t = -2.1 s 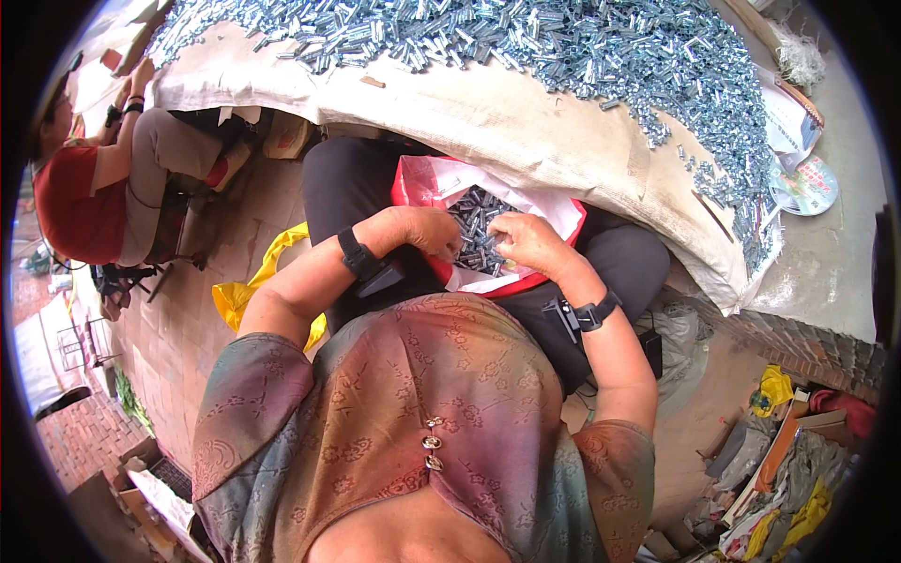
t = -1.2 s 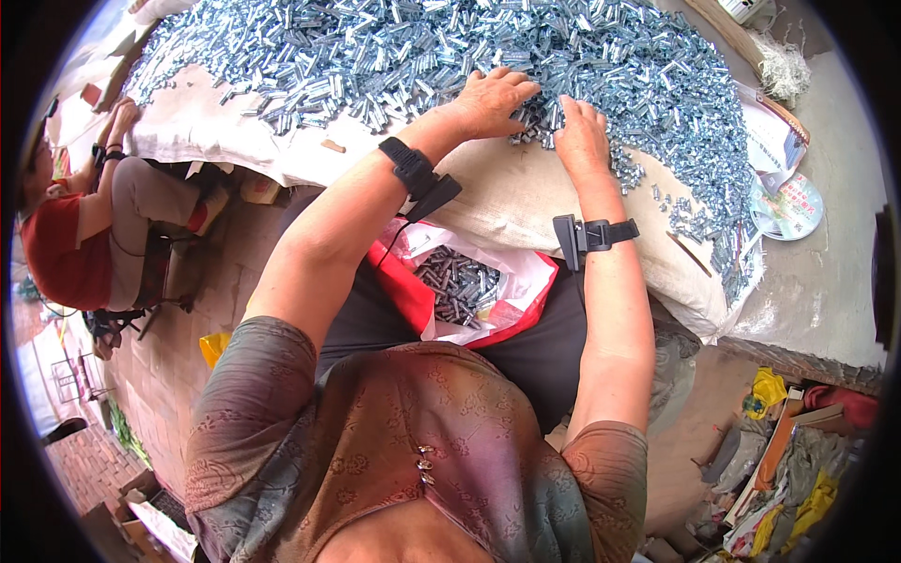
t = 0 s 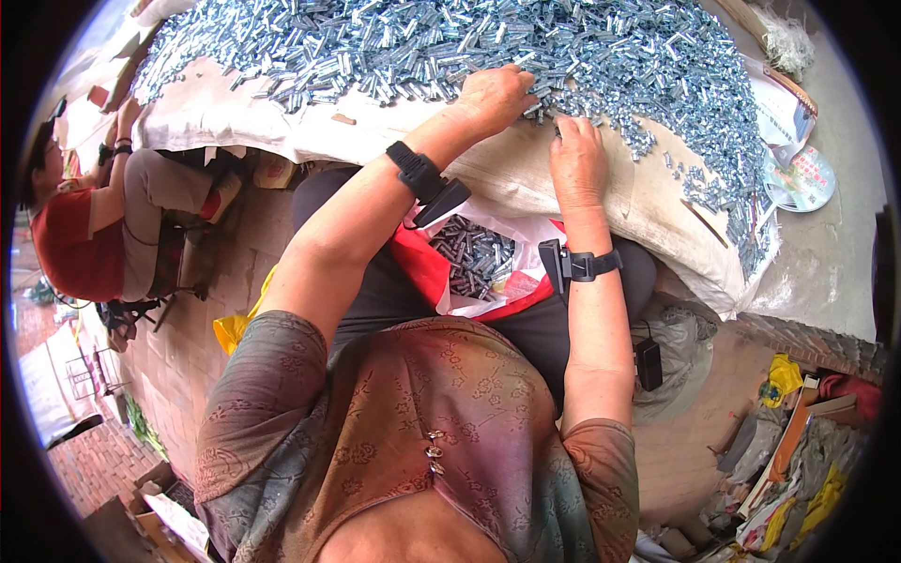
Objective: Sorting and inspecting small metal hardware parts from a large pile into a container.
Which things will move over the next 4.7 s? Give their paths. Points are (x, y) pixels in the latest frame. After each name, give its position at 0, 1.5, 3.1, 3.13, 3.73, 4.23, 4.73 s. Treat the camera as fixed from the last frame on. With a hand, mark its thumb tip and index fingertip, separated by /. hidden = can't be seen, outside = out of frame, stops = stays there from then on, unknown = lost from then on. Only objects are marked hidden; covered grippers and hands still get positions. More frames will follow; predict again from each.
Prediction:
small silver cone nut: hidden hidden hidden hidden (579, 147) (521, 148) (518, 151)
left hand: (529, 98)/(528, 86) (484, 130)/(486, 113) (509, 163)/(510, 152) (507, 160)/(508, 150) (495, 115)/(501, 111) (489, 129)/(496, 126) (487, 136)/(493, 137)
right hand: (558, 140)/(558, 124) (550, 152)/(552, 145) (519, 177)/(523, 170) (534, 171)/(538, 163) (578, 155)/(579, 141) (520, 153)/(524, 139) (516, 158)/(518, 144)

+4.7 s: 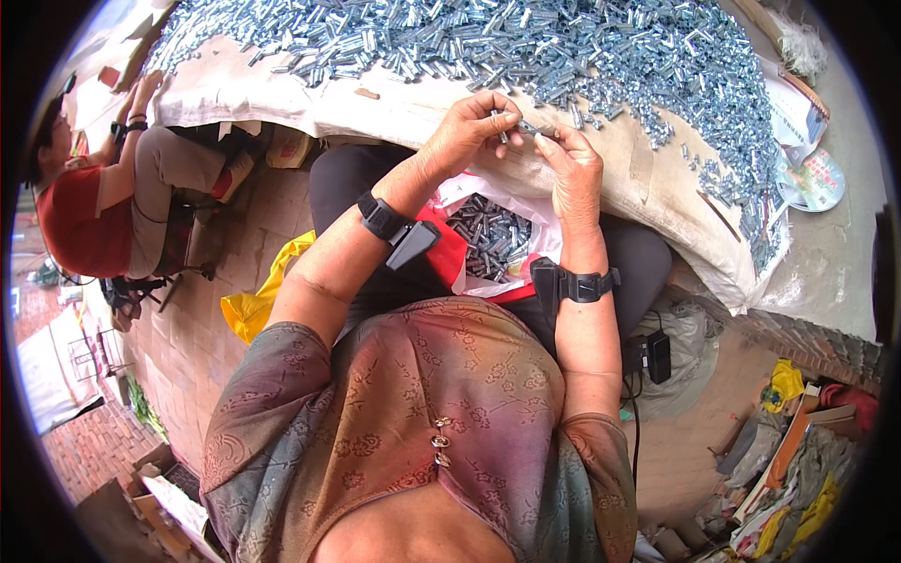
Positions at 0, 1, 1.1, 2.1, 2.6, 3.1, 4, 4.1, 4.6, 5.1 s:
small silver cone nut: hidden hidden hidden hidden hidden hidden hidden hidden (598, 124) (563, 133)
left hand: (511, 115)/(516, 117) (536, 158)/(534, 152) (541, 143)/(537, 139) (519, 133)/(523, 128) (518, 125)/(523, 125) (534, 121)/(533, 125) (557, 111)/(567, 106) (565, 110)/(579, 106) (570, 117)/(575, 112) (532, 137)/(535, 131)
right hand: (540, 139)/(541, 125) (592, 130)/(598, 119) (591, 130)/(597, 120) (556, 142)/(559, 127) (549, 144)/(552, 129) (545, 152)/(553, 141) (587, 123)/(581, 108) (588, 125)/(586, 113) (595, 133)/(599, 128) (565, 138)/(566, 130)

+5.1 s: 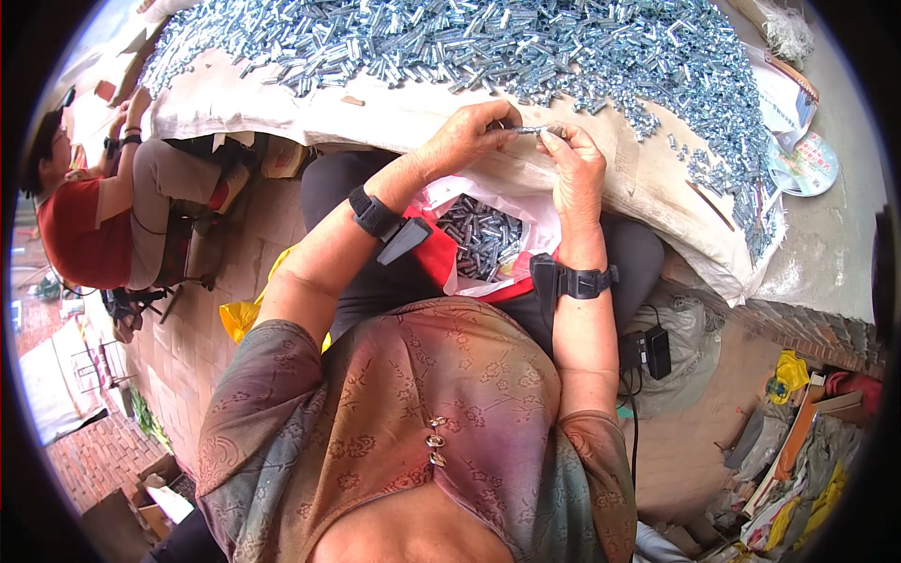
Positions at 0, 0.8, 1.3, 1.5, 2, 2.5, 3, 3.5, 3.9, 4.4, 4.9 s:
small silver cone nut: (545, 129) (540, 135) (529, 128) (523, 129) (523, 132) (525, 132) hidden hidden hidden hidden hidden
silver metal sleeve: hidden hidden (498, 109) (499, 122) (508, 126) (512, 125) hidden hidden hidden hidden hidden
silver metal sleeve: hidden hidden hidden hidden hidden hidden hidden hidden (493, 107) (498, 131) (487, 112)
small silver cone nut: hidden hidden hidden hidden hidden hidden hidden hidden (531, 120) (516, 130) (513, 129)
left hand: (514, 136)/(517, 129) (477, 81)/(471, 72) (494, 108)/(501, 96) (493, 116)/(501, 112) (493, 111)/(501, 114) (499, 114)/(506, 114) (520, 161)/(524, 152) (482, 89)/(494, 82) (487, 112)/(492, 104) (496, 136)/(500, 125) (489, 109)/(491, 100)
right hand: (546, 135)/(547, 127) (542, 141)/(545, 133) (528, 134)/(534, 120) (525, 136)/(529, 120) (522, 138)/(527, 125) (522, 138)/(526, 125) (541, 131)/(546, 118) (543, 106)/(546, 98) (531, 125)/(534, 111) (516, 134)/(518, 123) (511, 136)/(515, 125)

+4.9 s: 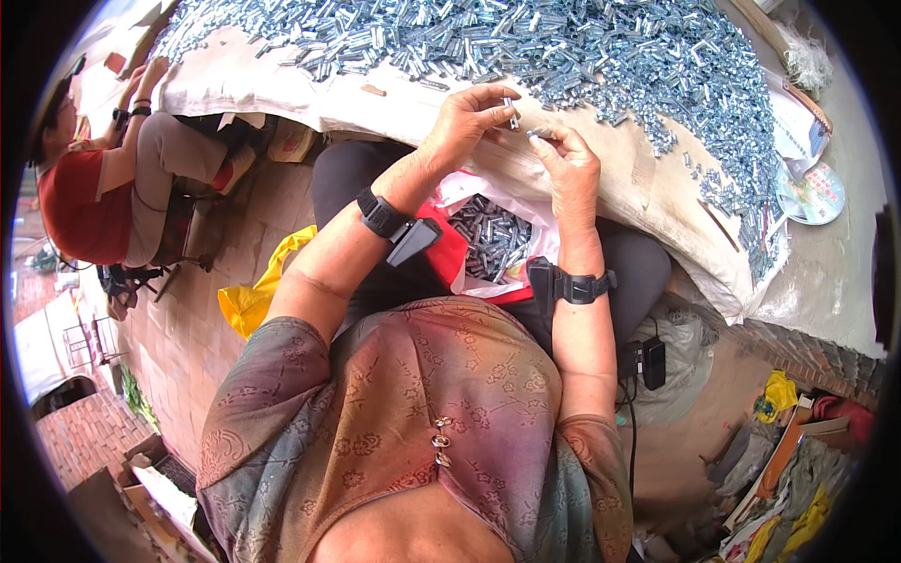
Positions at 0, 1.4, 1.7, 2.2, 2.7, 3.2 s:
small silver cone nut: hidden hidden hidden (557, 120) (531, 127) (539, 132)
left hand: (513, 111)/(516, 102) (489, 97)/(497, 89) (491, 79)/(492, 72) (489, 89)/(498, 84) (500, 98)/(504, 96) (505, 109)/(508, 107)
right hand: (533, 141)/(537, 130) (554, 119)/(557, 101) (546, 112)/(547, 102) (558, 125)/(558, 118) (529, 133)/(533, 125) (539, 137)/(543, 128)

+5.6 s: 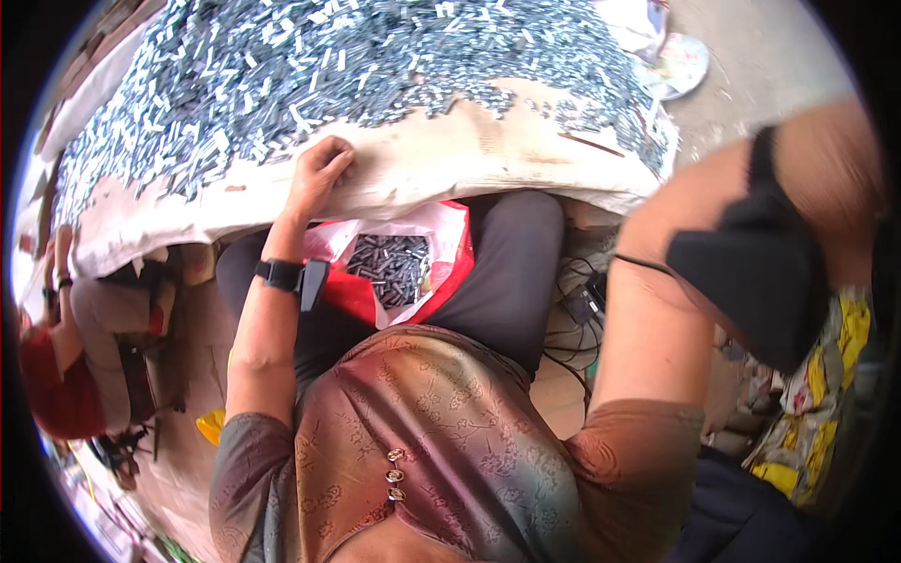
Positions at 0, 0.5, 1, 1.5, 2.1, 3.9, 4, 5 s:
left hand: (350, 154)/(352, 160) (353, 157)/(353, 161) (352, 156)/(352, 161) (357, 148)/(358, 152) (357, 163)/(356, 166) (342, 127)/(341, 121) (344, 121)/(343, 115) (358, 167)/(361, 159)

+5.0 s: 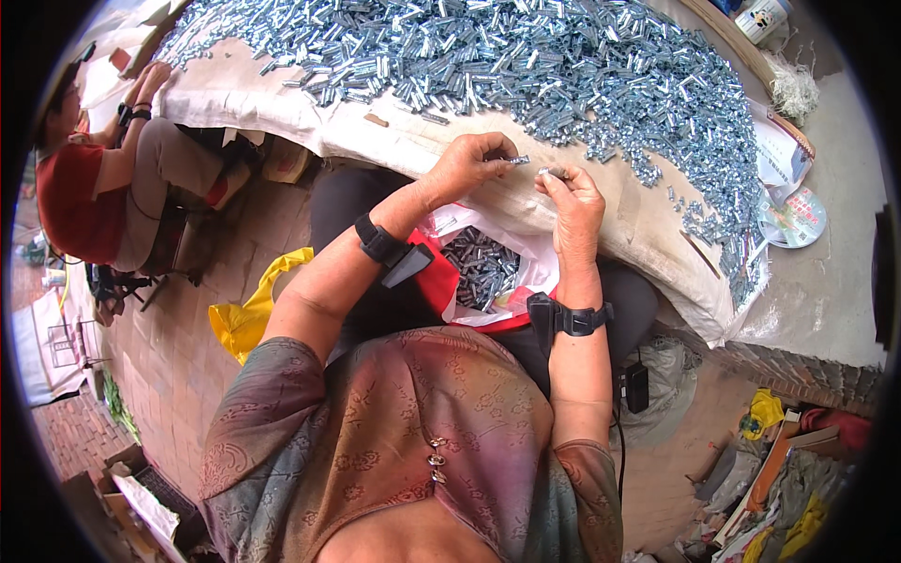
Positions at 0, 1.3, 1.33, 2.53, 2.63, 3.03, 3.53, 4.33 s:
silver metal sleeve: (515, 160) (528, 178) (528, 180) hidden hidden hidden hidden hidden
silver metal sleeve: hidden hidden hidden hidden hidden (515, 141) (517, 163) hidden
small silver cone nut: hidden hidden hidden (582, 161) (580, 162) (546, 166) (529, 172) hidden
left hand: (509, 168)/(514, 160) (518, 184)/(525, 174) (517, 184)/(524, 174) (526, 136)/(524, 137) (522, 142)/(521, 142) (521, 152)/(525, 139) (509, 150)/(513, 151) (523, 181)/(528, 175)
right hand: (546, 176)/(548, 168) (542, 190)/(544, 180) (542, 190)/(543, 180) (582, 168)/(587, 161) (580, 168)/(584, 157) (543, 174)/(546, 160) (529, 177)/(533, 162) (551, 173)/(553, 159)

